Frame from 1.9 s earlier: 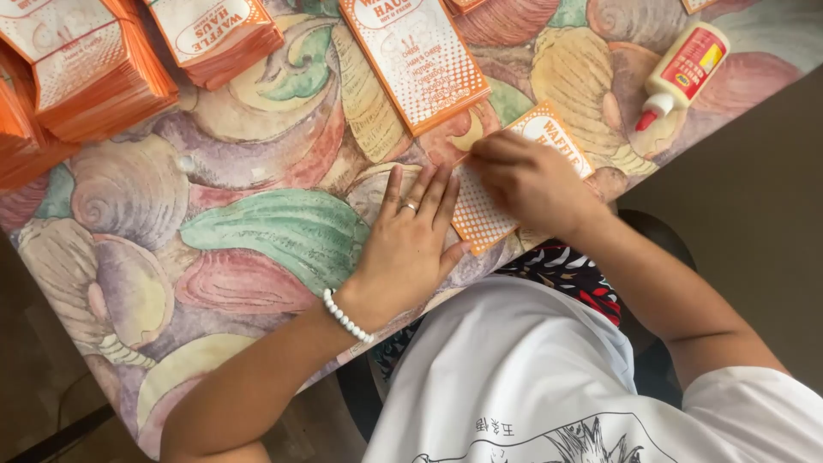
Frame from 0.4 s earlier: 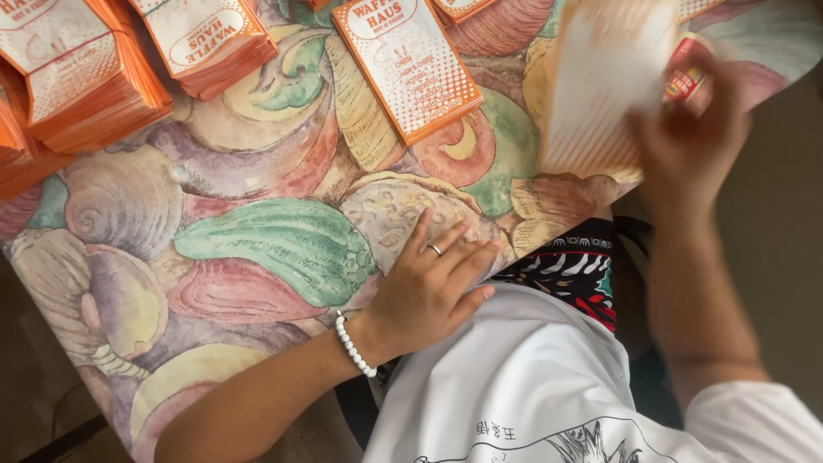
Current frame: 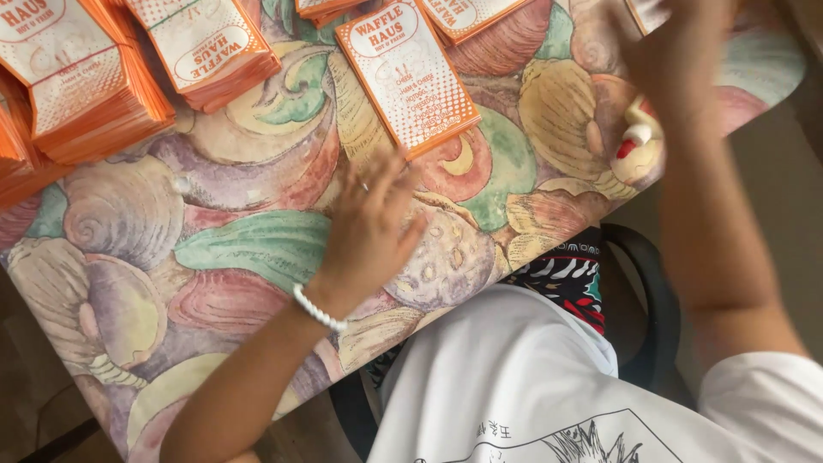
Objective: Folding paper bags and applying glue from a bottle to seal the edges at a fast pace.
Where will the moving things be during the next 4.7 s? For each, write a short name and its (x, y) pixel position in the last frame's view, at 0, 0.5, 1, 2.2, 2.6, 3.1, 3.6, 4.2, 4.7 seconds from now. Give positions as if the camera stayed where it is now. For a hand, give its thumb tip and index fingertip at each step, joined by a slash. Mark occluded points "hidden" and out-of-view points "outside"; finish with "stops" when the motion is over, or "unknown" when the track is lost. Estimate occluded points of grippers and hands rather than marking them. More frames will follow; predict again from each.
orange and white paper bag: (651, 13) (684, 18) (684, 18) hidden hidden hidden hidden hidden hidden
orange and white paper bag: (408, 76) (418, 61) (499, 100) (505, 169) (500, 164) (498, 170) (495, 171) (493, 172) (502, 169)
white glue bottle with red tip: (646, 118) (646, 118) (646, 118) (774, 104) (584, 238) (547, 246) (538, 255) (581, 230) (608, 211)
left hand: (429, 211)/(424, 163) (433, 197)/(433, 141) (441, 186)/(455, 153) (448, 265)/(459, 237) (448, 284)/(469, 252) (447, 284)/(468, 252) (447, 283)/(469, 253) (446, 281)/(466, 253) (447, 275)/(466, 253)
right hand: outside (473, 95)/(484, 73) (493, 193)/(505, 194) (780, 107)/(722, 104) (548, 223)/(579, 223) (520, 238)/(580, 242) (510, 236)/(553, 224) (564, 204)/(580, 212) (589, 187)/(605, 200)

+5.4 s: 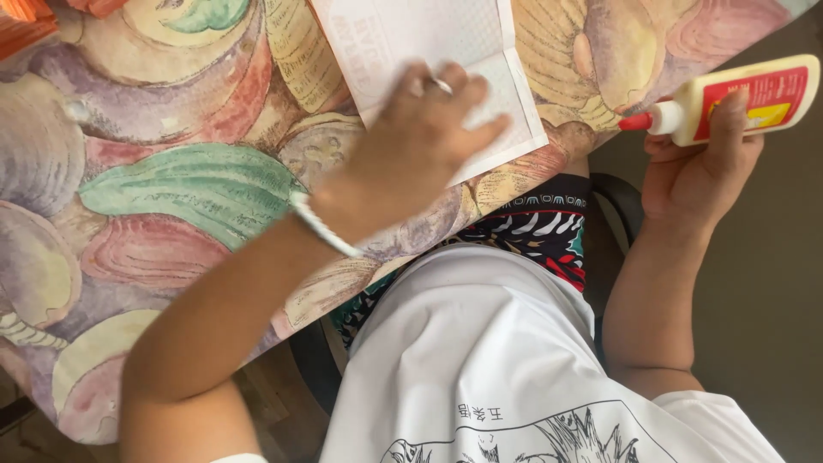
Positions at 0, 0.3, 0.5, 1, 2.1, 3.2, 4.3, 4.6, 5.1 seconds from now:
orange and white paper bag: (431, 64) (430, 79) (425, 78) (427, 78) (428, 77) (421, 81) (443, 256) (486, 200) (456, 184)
white glue bottle with red tip: (736, 103) (666, 133) (570, 154) (570, 145) (593, 128) (668, 4) (660, 0) stops
left hand: (453, 121)/(503, 115) (454, 163)/(463, 106) (443, 162)/(450, 115) (439, 186)/(456, 134) (432, 189)/(454, 135) (423, 186)/(436, 155) (438, 199)/(456, 208) (440, 182)/(440, 175) (409, 154)/(409, 127)
right hand: (739, 94)/(704, 95) (627, 128)/(663, 110) (525, 152)/(553, 140) (525, 135)/(560, 138) (548, 110)/(569, 126) outside (515, 242)/(473, 221) (683, 143)/outside (482, 142)/(532, 41)

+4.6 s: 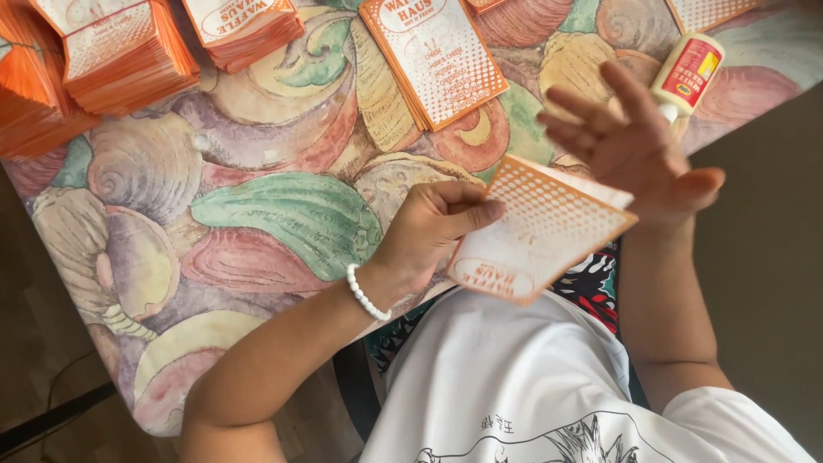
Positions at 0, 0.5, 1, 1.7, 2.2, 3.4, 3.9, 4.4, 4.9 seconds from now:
orange and white paper bag: (540, 229) (519, 212) (506, 231) (529, 180) (530, 187) (530, 185) (528, 182) stops
left hand: (500, 212)/(500, 207) (485, 185)/(485, 164) (494, 209)/(497, 199) (422, 167)/(428, 107) (461, 164)/(460, 151) (449, 158)/(451, 153) (448, 156)/(449, 150) (476, 234)/(474, 180) (464, 246)/(465, 186)
right hand: (715, 184)/(606, 71) (541, 180)/(585, 105) (499, 212)/(504, 188) (587, 202)/(632, 115) (596, 170)/(651, 100) (608, 132)/(655, 76) (606, 134)/(667, 76) (553, 115)/(545, 94) (564, 118)/(554, 116)

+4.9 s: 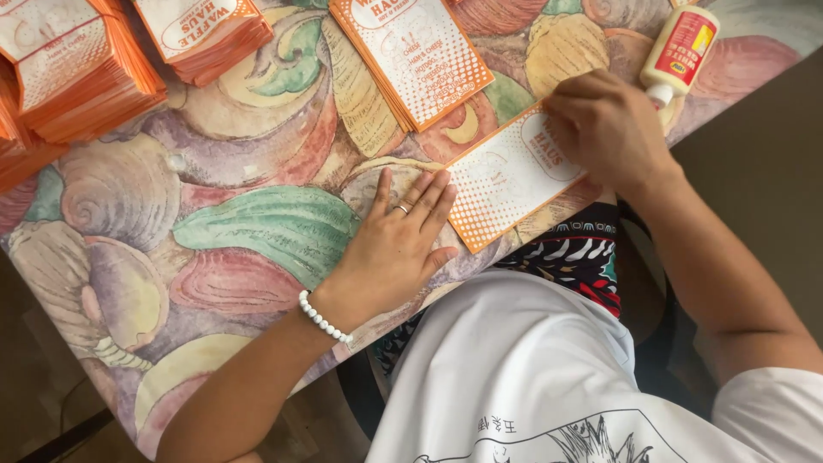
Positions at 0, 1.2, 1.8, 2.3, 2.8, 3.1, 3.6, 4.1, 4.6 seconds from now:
orange and white paper bag: (514, 175) (649, 0) outside outside outside outside outside hidden hidden
orange and white paper bag: (411, 51) (411, 51) (405, 40) (529, 20) (536, 148) (524, 137) (535, 119) (531, 120) (528, 123)
white glue bottle with red tip: (679, 54) (679, 54) (679, 54) (679, 54) (679, 54) (679, 54) (755, 38) (634, 189) (573, 209)
left hand: (458, 251)/(455, 188) (473, 257)/(482, 215) (424, 167)/(417, 133) (424, 155)/(421, 117) (449, 227)/(473, 198) (458, 234)/(468, 197) (469, 228)/(486, 178) (470, 248)/(493, 206) (476, 254)/(494, 211)
right hand: (554, 108)/(543, 107) (680, 33)/(677, 14) (471, 65)/(470, 18) (580, 35)/(582, 47) (536, 197)/(533, 148) (643, 81)/(635, 71) (742, 27)/(754, 28) (606, 182)/(627, 170) (525, 225)/(554, 194)

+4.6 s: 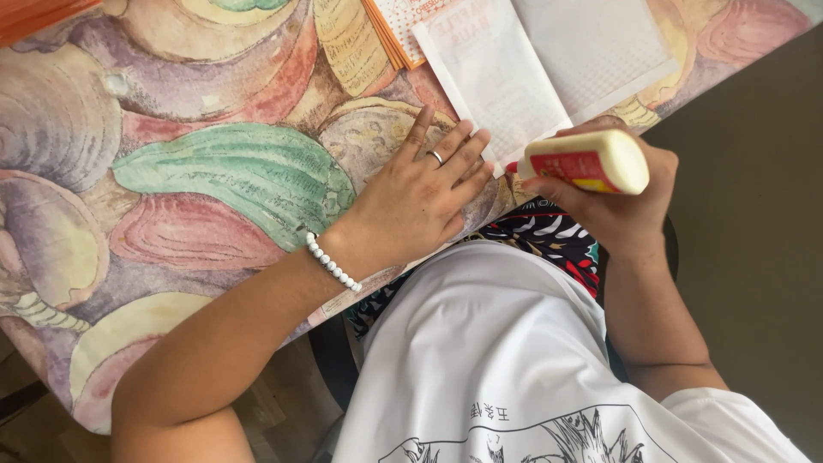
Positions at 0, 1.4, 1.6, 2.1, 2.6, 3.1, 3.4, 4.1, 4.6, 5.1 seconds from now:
orange and white paper bag: (543, 59) (557, 54) (560, 55) (569, 38) (564, 31) (544, 35) (553, 42) (483, 44) (475, 47) (490, 40)
white glue bottle with red tip: (583, 162) (615, 138) (653, 126) (676, 112) (761, 92) (750, 105) (673, 118) (587, 118) (600, 115) (665, 95)
left hand: (468, 214)/(491, 166) (465, 212)/(491, 167) (464, 209)/(490, 168) (469, 197)/(488, 167) (536, 184)/(555, 134) (505, 106)/(506, 70) (478, 142)/(512, 107) (472, 148)/(505, 103) stops
right hand: (525, 181)/(561, 148) (575, 128)/(597, 138) (617, 115)/(686, 135) (648, 97)/(685, 109) (783, 92)/(740, 89) (711, 106)/(715, 103) (598, 117)/(621, 110) (554, 112)/(569, 110) (574, 104)/(590, 109) (636, 81)/(643, 102)

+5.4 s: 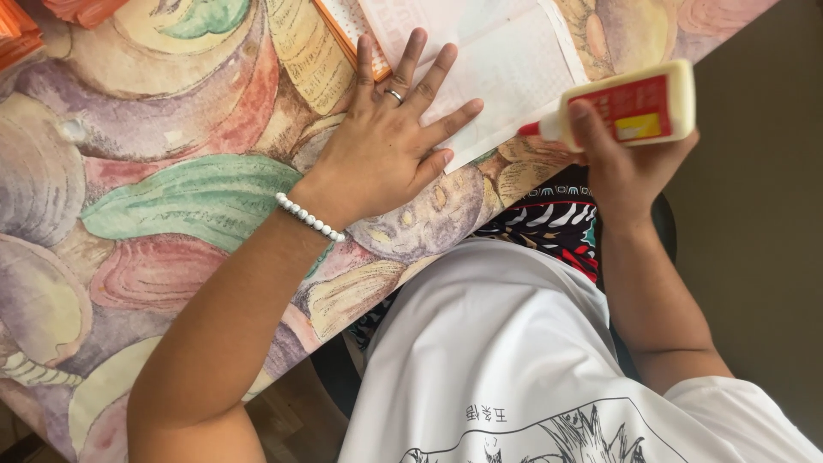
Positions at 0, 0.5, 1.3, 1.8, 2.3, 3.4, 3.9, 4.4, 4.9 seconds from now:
orange and white paper bag: (473, 51) (474, 52) (468, 48) (462, 89) outside (571, 175) (569, 109) (539, 142) (553, 144)
white glue bottle with red tip: (620, 111) (667, 71) (738, 18) outside stops
left hand: (455, 153)/(484, 104) (457, 152)/(487, 102) (451, 155)/(479, 108) (438, 203)/(466, 165) (455, 227)/(457, 186) (509, 142)/(512, 143) (481, 142)/(480, 79) (496, 119)/(505, 99) (502, 141)/(516, 114)
right hand: (578, 98)/(594, 102) (625, 66)/(654, 67) (689, 20)/(690, 33) (481, 54)/outside (621, 52)/outside (765, 105)/outside (589, 73)/outside (568, 93)/(588, 80) (602, 102)/(618, 95)

